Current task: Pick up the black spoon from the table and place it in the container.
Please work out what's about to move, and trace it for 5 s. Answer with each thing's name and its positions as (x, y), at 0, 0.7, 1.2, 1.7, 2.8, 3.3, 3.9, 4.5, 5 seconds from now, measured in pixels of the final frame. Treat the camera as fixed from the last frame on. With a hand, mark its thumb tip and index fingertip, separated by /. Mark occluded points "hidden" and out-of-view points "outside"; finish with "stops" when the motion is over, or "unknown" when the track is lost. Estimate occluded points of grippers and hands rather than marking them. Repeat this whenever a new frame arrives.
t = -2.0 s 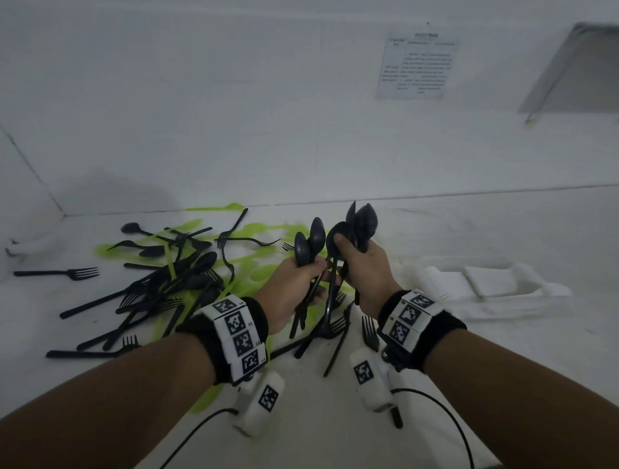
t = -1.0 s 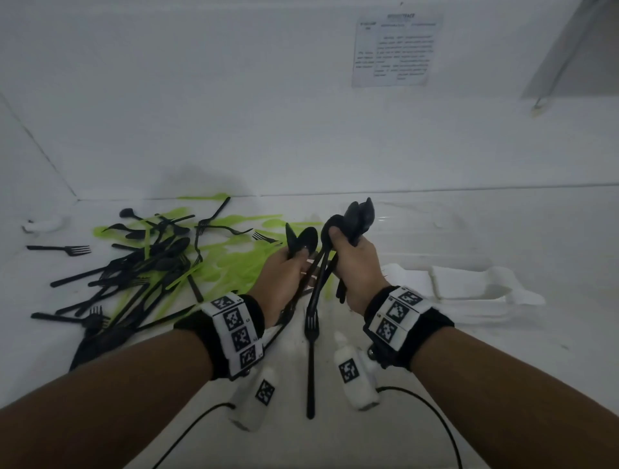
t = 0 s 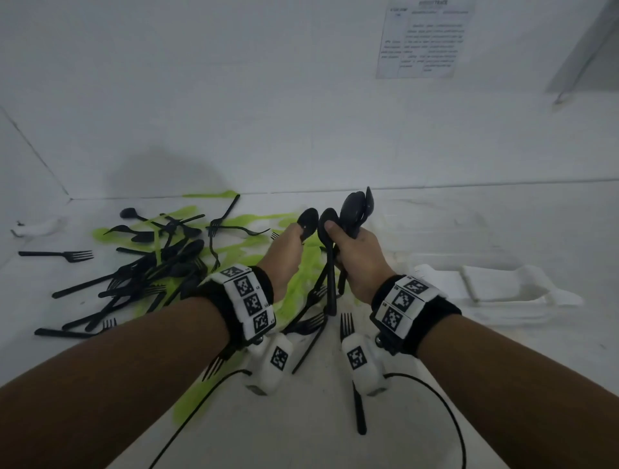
stack of black plastic spoons: (305, 232) (289, 248) (316, 244) (275, 237) (308, 251) (302, 254) (299, 242) (327, 246) (421, 225)
bunch of black plastic spoons: (346, 230) (356, 243) (330, 244) (350, 244) (327, 248) (334, 241) hidden hidden hidden
left hand: (306, 224)/(312, 237) (302, 239)/(307, 238) (335, 236)/(329, 238) (281, 227)/(288, 227) (319, 233)/(340, 244) (313, 251)/(314, 252) (311, 238)/(320, 245) (314, 248)/(315, 230) (391, 222)/(395, 216)
right hand: (330, 226)/(327, 234) (336, 235)/(330, 244) (324, 259)/(315, 251) (343, 244)/(333, 244) (320, 247)/(308, 258) (337, 248)/(321, 221) (304, 258)/(318, 248) (352, 253)/(359, 244) (443, 235)/(432, 227)

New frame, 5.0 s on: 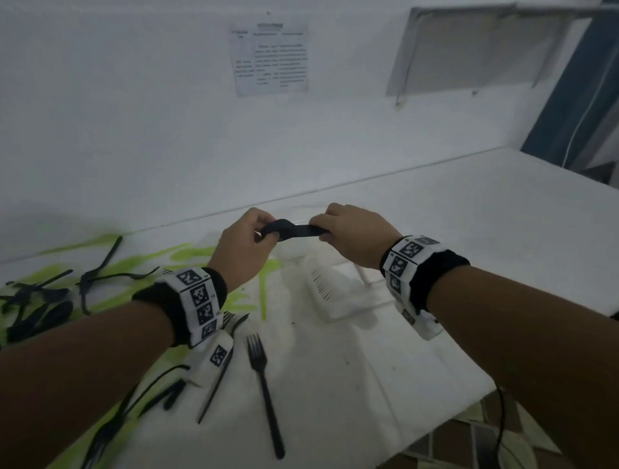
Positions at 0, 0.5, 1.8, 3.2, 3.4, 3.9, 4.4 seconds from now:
stack of black plastic spoons: (294, 230) (315, 202) (297, 221) (292, 227) stops
left hand: (274, 232)/(276, 225) (294, 210)/(290, 204) (294, 223)/(287, 220) outside outside outside outside
right hand: (324, 233)/(315, 228) (336, 201)/(333, 205) (314, 218)/(312, 216) outside/(38, 358) outside outside outside

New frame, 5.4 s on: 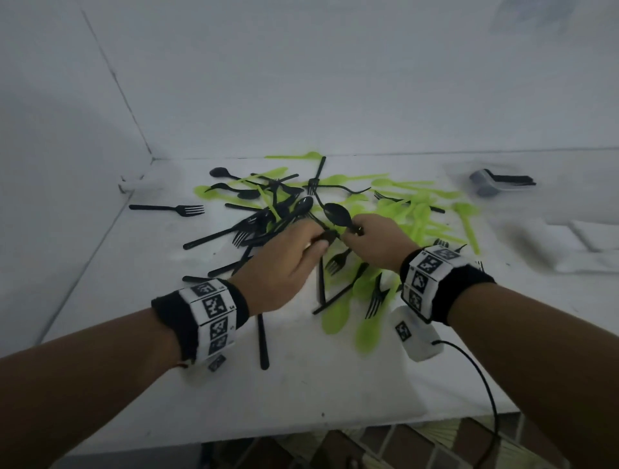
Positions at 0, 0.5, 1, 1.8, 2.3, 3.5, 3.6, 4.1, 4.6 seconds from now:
stack of black plastic spoons: (324, 237) (286, 221) (293, 216) (222, 209) (202, 213) (218, 216) (215, 213) (194, 194) (186, 201)
bunch of black plastic spoons: (344, 219) (311, 230) (310, 226) (294, 193) (266, 209) (283, 172) (283, 177) (252, 191) (244, 199)
left hand: (323, 241)/(325, 243) (277, 235)/(268, 239) (284, 230)/(276, 227) (217, 223)/(224, 226) (199, 228)/(201, 235) (222, 230)/(217, 234) (222, 227)/(213, 234) (195, 207)/(197, 215) (178, 214)/(175, 217)
right hand: (346, 230)/(353, 238) (311, 258)/(331, 246) (314, 259)/(331, 250) (287, 206)/(296, 210) (279, 222)/(281, 225) (286, 185)/(294, 185) (287, 194)/(292, 194) (264, 200)/(270, 204) (260, 216)/(267, 213)

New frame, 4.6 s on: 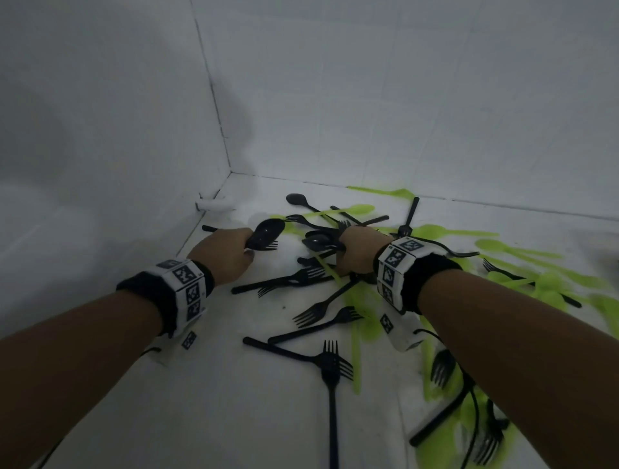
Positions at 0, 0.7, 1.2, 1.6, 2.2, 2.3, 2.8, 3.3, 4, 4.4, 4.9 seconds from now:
stack of black plastic spoons: (261, 236) (288, 198) (322, 195) (323, 194) (306, 192) (304, 189) (309, 163) (317, 196) (285, 232) (320, 238) (364, 266)
bunch of black plastic spoons: (324, 242) (345, 210) (376, 189) (364, 201) (340, 222) (343, 215) (415, 180) (384, 200) (352, 201) (394, 189) (454, 231)
left hand: (251, 249)/(248, 252) (285, 209)/(279, 220) (322, 206)/(310, 211) (315, 204)/(305, 209) (305, 207)/(290, 194) (302, 205)/(290, 193) (328, 175)/(310, 176) (324, 219)/(316, 217) (284, 246)/(281, 250) (318, 258)/(322, 249) (363, 289)/(358, 281)
right hand: (339, 265)/(346, 261) (353, 232)/(355, 231) (363, 206)/(372, 197) (363, 214)/(367, 225) (346, 235)/(348, 233) (347, 225)/(351, 223) (404, 184)/(409, 206) (384, 215)/(387, 214) (372, 210)/(370, 219) (383, 209)/(375, 211) (444, 252)/(459, 261)

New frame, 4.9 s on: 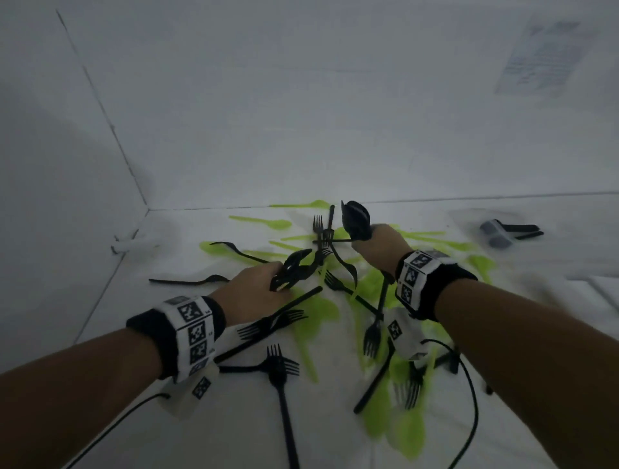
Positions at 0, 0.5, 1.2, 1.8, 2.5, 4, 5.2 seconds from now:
stack of black plastic spoons: (291, 271) (320, 281) (390, 317) (452, 288) (437, 273) (432, 268) (408, 277)
bunch of black plastic spoons: (359, 226) (414, 268) (472, 276) (512, 275) (535, 271) (479, 262) (451, 268)
left hand: (294, 291)/(289, 286) (317, 303)/(313, 284) (397, 347)/(384, 317) (464, 297)/(462, 294) (449, 284)/(449, 290) (437, 261)/(444, 260) (427, 263)/(409, 255)
right hand: (356, 245)/(367, 250) (411, 281)/(422, 297) (465, 283)/(470, 292) (492, 276)/(485, 280) (512, 272)/(509, 279) (458, 260)/(448, 262) (436, 271)/(434, 276)

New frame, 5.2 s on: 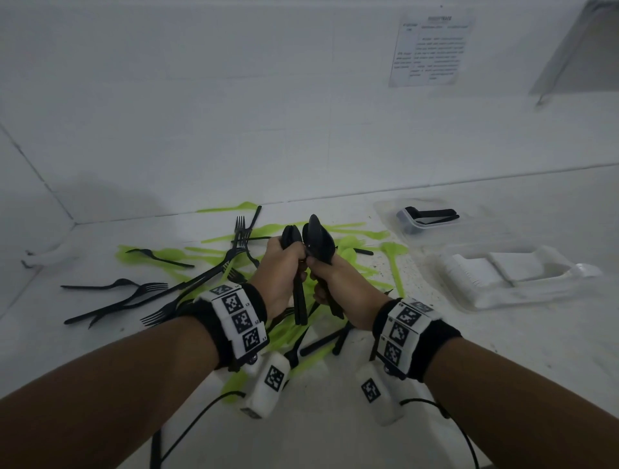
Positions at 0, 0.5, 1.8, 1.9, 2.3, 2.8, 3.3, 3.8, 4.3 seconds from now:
stack of black plastic spoons: (295, 266) (295, 271) (284, 273) (283, 273) (284, 273) (283, 270) (277, 268) (287, 245) (362, 245)
bunch of black plastic spoons: (321, 253) (321, 256) (339, 245) (328, 246) (318, 251) hidden hidden hidden hidden
left hand: (306, 251)/(301, 245) (305, 246)/(310, 249) (285, 251)/(285, 245) (281, 250)/(283, 242) (284, 243)/(282, 244) (284, 234)/(285, 237) (268, 238)/(269, 235) (271, 240)/(268, 227) (343, 246)/(351, 238)
right hand: (309, 257)/(303, 261) (306, 263)/(299, 270) (320, 249)/(312, 246) (316, 253)/(326, 247) (305, 252)/(287, 258) (301, 251)/(295, 232) (285, 249)/(292, 250) (302, 257)/(302, 250) (386, 253)/(379, 241)

